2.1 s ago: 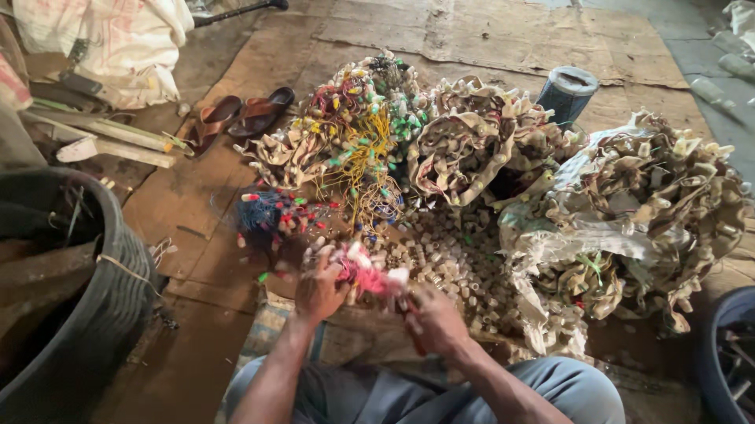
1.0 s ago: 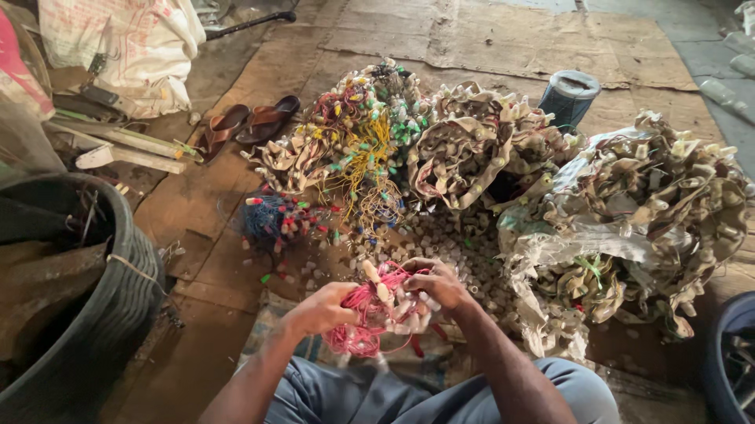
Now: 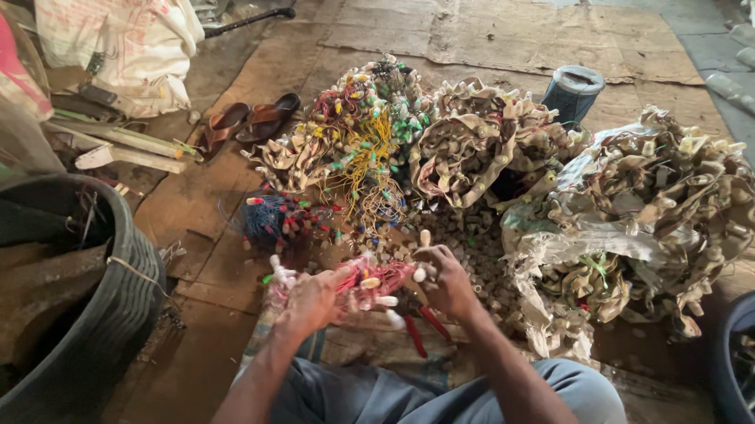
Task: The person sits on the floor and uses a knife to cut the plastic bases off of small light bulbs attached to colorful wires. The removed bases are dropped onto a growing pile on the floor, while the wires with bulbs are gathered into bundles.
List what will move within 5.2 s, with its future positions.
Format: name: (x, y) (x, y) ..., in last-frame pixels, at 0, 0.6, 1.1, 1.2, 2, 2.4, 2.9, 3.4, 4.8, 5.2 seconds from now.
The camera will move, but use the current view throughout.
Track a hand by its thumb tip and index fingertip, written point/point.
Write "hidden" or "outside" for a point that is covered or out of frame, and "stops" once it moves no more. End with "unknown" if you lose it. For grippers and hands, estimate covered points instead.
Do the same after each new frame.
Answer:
red wire bundle with small bulbs: (354, 286) (365, 287) (347, 309) (339, 310) (321, 307) (328, 305) (325, 301) (321, 299) (321, 303) (315, 303)
red-handled cutting pliers: (418, 320) (418, 320) (418, 320) (418, 320) (418, 320) (418, 320) (418, 320) (418, 320) (418, 320) (425, 298)
left hand: (334, 299)/(346, 268) (354, 297)/(352, 275) (325, 336)/(330, 328) (329, 334)/(328, 333) (397, 316)/(397, 289) (394, 321)/(395, 304) (401, 304)/(403, 298) (394, 302)/(395, 297) (392, 296)/(393, 293) (379, 285)/(377, 284)
right hand: (423, 284)/(416, 258) (414, 284)/(412, 267) (399, 346)/(385, 320) (405, 320)/(393, 305) (408, 304)/(407, 301) (412, 301)/(411, 291) (411, 287)/(413, 300) (405, 291)/(402, 291) (414, 306)/(424, 309) (425, 306)/(424, 306)

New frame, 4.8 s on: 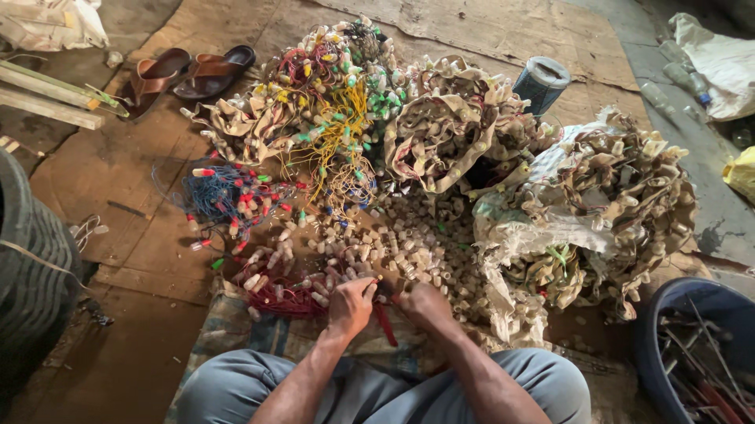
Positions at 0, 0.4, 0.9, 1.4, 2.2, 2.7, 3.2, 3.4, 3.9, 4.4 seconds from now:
red wire bundle with small bulbs: (295, 291) (289, 291) (292, 288) (293, 288) (294, 290) (304, 288) (309, 286) (312, 287) (306, 285) (304, 286)
red-handled cutting pliers: (386, 320) (405, 286) (422, 267) (382, 311) (381, 307) (423, 285) (407, 314) (410, 320) stops
left hand: (375, 285)/(374, 281) (361, 273)/(358, 271) (366, 277)/(364, 277) (358, 271)/(357, 264) (356, 269)/(357, 264) (383, 287)/(380, 283) (385, 275)/(385, 268) (385, 291)/(387, 279) stops
right hand: (394, 294)/(403, 296) (406, 294)/(403, 294) (417, 314)/(413, 286) (399, 355)/(391, 339) (378, 327)/(384, 343) (415, 305)/(414, 310) (404, 298)/(413, 291) (404, 275)/(397, 286) (395, 279)/(391, 283) (402, 275)/(402, 269)

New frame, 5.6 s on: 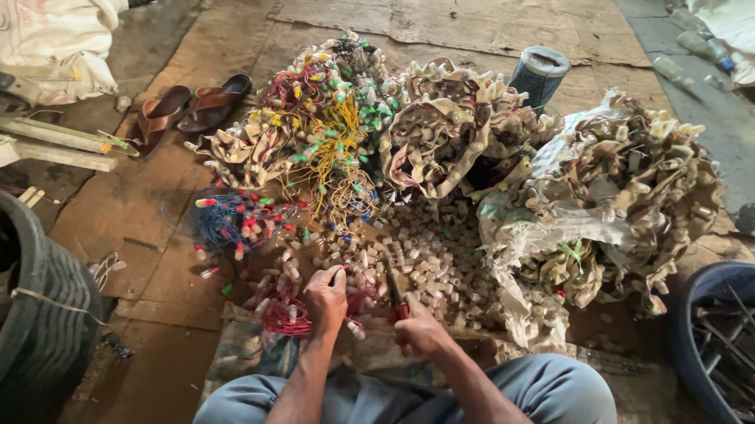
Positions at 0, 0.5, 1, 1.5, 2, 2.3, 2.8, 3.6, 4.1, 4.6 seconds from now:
red-handled cutting pliers: (396, 294) (375, 302) (376, 304) (375, 302) (405, 294) (397, 318) (400, 326) stops
left hand: (341, 270)/(340, 267) (344, 270)/(342, 263) (344, 275)/(346, 265) (344, 273)/(346, 265) (356, 276)/(357, 281) (369, 280)/(364, 267) (379, 294)/(386, 279) (375, 297)/(381, 286) (377, 296)/(382, 284) (372, 295)/(372, 282)
right hand: (399, 331)/(398, 316) (383, 338)/(379, 316) (390, 335)/(384, 317) (378, 324)/(372, 315) (400, 301)/(401, 311) (395, 321)/(401, 327) (397, 286)/(393, 283) (403, 294)/(400, 283) (407, 285)/(407, 272) (408, 286)/(403, 280)

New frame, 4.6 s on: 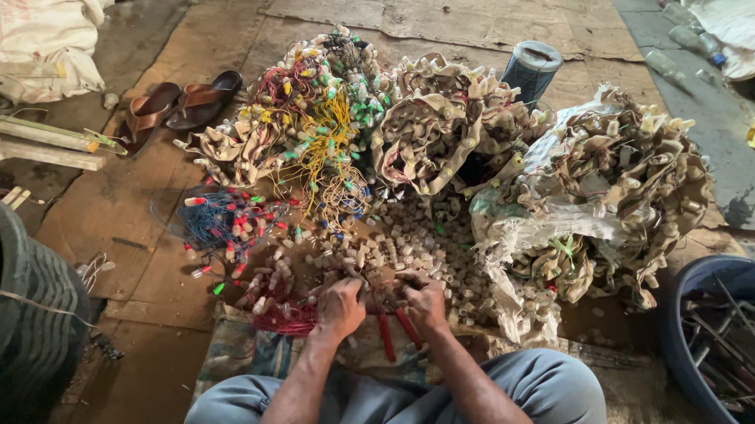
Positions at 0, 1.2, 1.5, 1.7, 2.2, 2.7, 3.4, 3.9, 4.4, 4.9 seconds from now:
red-handled cutting pliers: (393, 323) (371, 303) (370, 304) (369, 303) (368, 298) (398, 293) (388, 328) (389, 326) (390, 334) (390, 334)
left hand: (364, 294)/(364, 282) (335, 268)/(332, 263) (337, 270)/(336, 262) (337, 271)/(337, 262) (341, 273)/(340, 265) (338, 270)/(340, 260) (343, 294)/(338, 285) (340, 287)/(336, 272) (361, 311)/(367, 275) (366, 302)/(371, 292)
right hand: (400, 284)/(395, 278) (378, 334)/(377, 324) (379, 334)/(379, 325) (379, 333)/(380, 326) (377, 318)/(378, 315) (391, 303)/(400, 322) (386, 330)/(393, 329) (383, 317)/(392, 301) (374, 304)/(370, 299) (383, 289)/(380, 303)

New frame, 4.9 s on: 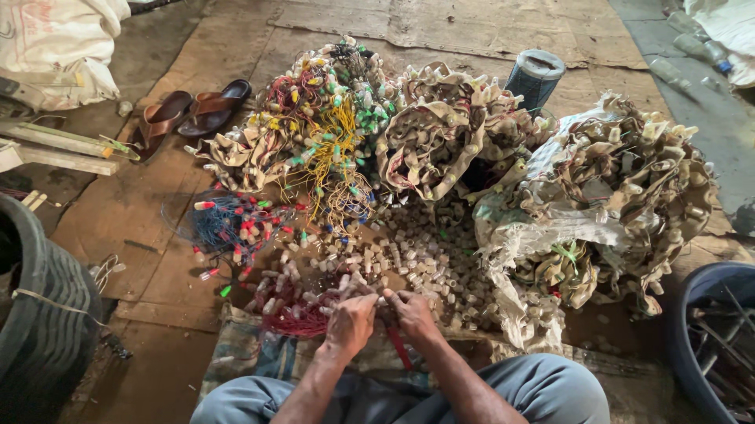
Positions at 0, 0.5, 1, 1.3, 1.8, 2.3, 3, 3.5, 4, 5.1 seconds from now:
red-handled cutting pliers: (394, 336) (394, 336) (394, 336) (394, 336) (394, 336) (396, 331) (399, 284) (378, 299) (375, 308) (385, 329)
left hand: (371, 303)/(376, 294) (367, 312)/(373, 302) (366, 310)/(372, 297) (369, 305)/(371, 294) (369, 309)/(367, 287) (364, 292)/(364, 291) (335, 274)/(332, 269) (334, 274)/(334, 266) (341, 279)/(341, 272) (337, 300)/(349, 278)
right hand: (388, 291)/(385, 306) (390, 297)/(385, 296) (386, 298)/(385, 294) (394, 289)/(390, 287) (388, 291)/(382, 295) (390, 326)/(405, 320) (395, 302)/(394, 302) (397, 331)/(380, 323) (396, 336)/(378, 320) (379, 328)/(384, 334)

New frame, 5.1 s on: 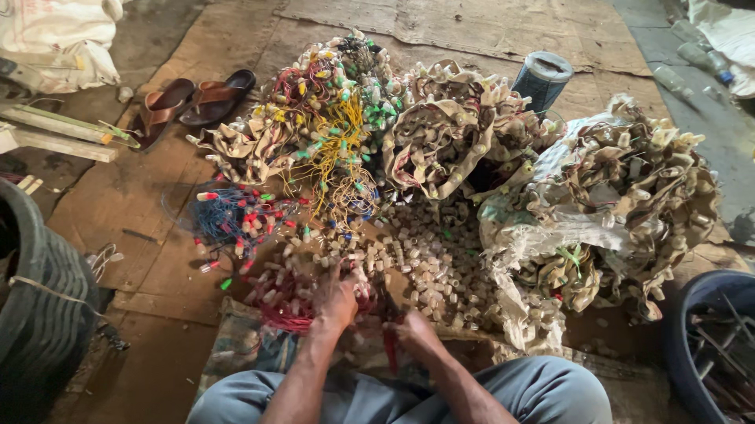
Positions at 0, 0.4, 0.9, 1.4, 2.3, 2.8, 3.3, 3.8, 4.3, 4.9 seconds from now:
red-handled cutting pliers: (390, 325) (391, 336) (391, 336) (391, 336) (391, 336) (391, 336) (391, 336) (385, 316) (378, 298) (378, 298)
left hand: (342, 295)/(354, 272) (370, 300)/(378, 280) (378, 301)/(381, 297) (371, 303)/(377, 298) (367, 311)/(375, 275) (373, 316)/(381, 292) (367, 288)/(366, 284) (356, 279)/(353, 274) (346, 268)/(342, 264) (348, 270)/(345, 266)
right hand: (384, 324)/(388, 330) (385, 300)/(390, 285) (396, 286)/(390, 301) (396, 304)/(392, 291) (389, 297)/(388, 293) (389, 300)/(387, 299) (395, 320)/(400, 317) (387, 325)/(389, 327) (394, 327)/(387, 320) (394, 326)/(389, 319)

